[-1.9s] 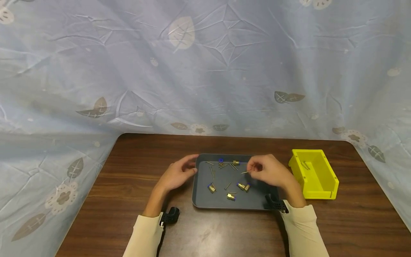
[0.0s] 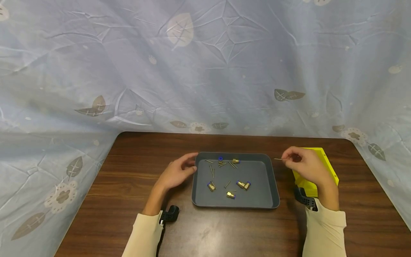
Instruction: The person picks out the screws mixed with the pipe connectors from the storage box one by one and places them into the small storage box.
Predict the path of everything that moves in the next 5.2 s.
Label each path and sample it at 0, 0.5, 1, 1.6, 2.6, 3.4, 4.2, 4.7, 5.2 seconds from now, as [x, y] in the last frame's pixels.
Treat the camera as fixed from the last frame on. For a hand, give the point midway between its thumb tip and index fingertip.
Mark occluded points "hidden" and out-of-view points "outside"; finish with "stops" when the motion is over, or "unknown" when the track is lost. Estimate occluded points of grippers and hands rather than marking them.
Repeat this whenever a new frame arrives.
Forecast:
thin brass screw: [278, 159] [287, 158] [294, 158] [304, 159] [307, 160] hidden hidden hidden hidden
right hand: [274, 159] [282, 159] [289, 159] [298, 159] [301, 159] [299, 157] [277, 154] [259, 157] [249, 159]

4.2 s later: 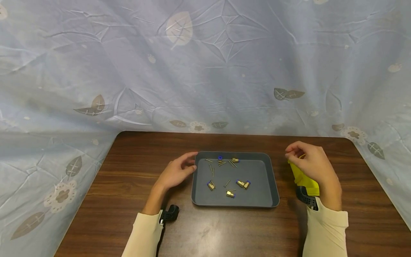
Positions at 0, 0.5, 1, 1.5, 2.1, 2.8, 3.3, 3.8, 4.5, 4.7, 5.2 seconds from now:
right hand: [277, 153] [258, 156] [249, 158] [237, 164] [227, 172] [221, 177] [220, 179] [221, 179] stops

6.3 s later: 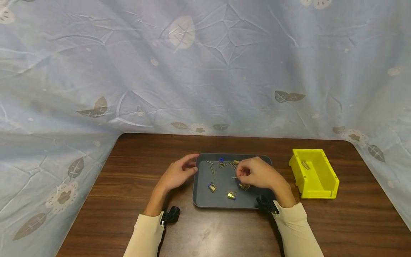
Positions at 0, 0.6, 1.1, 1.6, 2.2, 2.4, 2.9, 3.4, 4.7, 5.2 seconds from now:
thin brass screw: [234, 178] [243, 175] [250, 171] [259, 168] [270, 164] [274, 164] [282, 162] [293, 162] [309, 162] hidden
right hand: [232, 176] [240, 173] [247, 170] [255, 168] [266, 165] [269, 164] [277, 163] [287, 162] [303, 159] [298, 156]

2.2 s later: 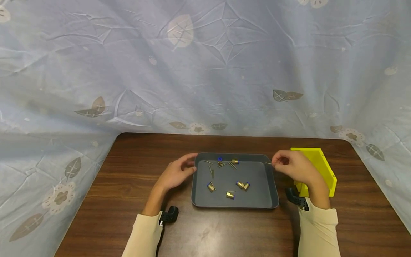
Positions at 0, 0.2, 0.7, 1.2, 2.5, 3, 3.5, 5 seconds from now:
thin brass screw: [268, 163] [273, 163] [281, 161] [291, 161] [307, 161] hidden hidden hidden
right hand: [264, 164] [268, 164] [276, 162] [285, 161] [301, 158] [297, 155] [279, 153] [250, 160]

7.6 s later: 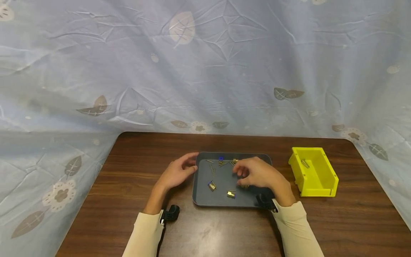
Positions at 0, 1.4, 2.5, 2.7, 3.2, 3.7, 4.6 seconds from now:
thin brass screw: [234, 191] hidden [228, 188] [228, 186] [234, 178] [249, 169] [292, 155]
right hand: [228, 176] [227, 186] [225, 183] [226, 182] [231, 175] [245, 168] [286, 155]

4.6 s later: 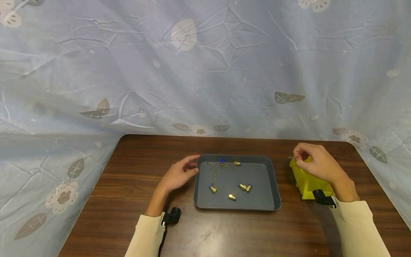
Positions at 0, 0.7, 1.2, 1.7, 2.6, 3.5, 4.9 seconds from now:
thin brass screw: [292, 158] [310, 157] hidden hidden hidden hidden hidden
right hand: [287, 158] [302, 156] [299, 155] [281, 155] [244, 154] [228, 165] [224, 168]

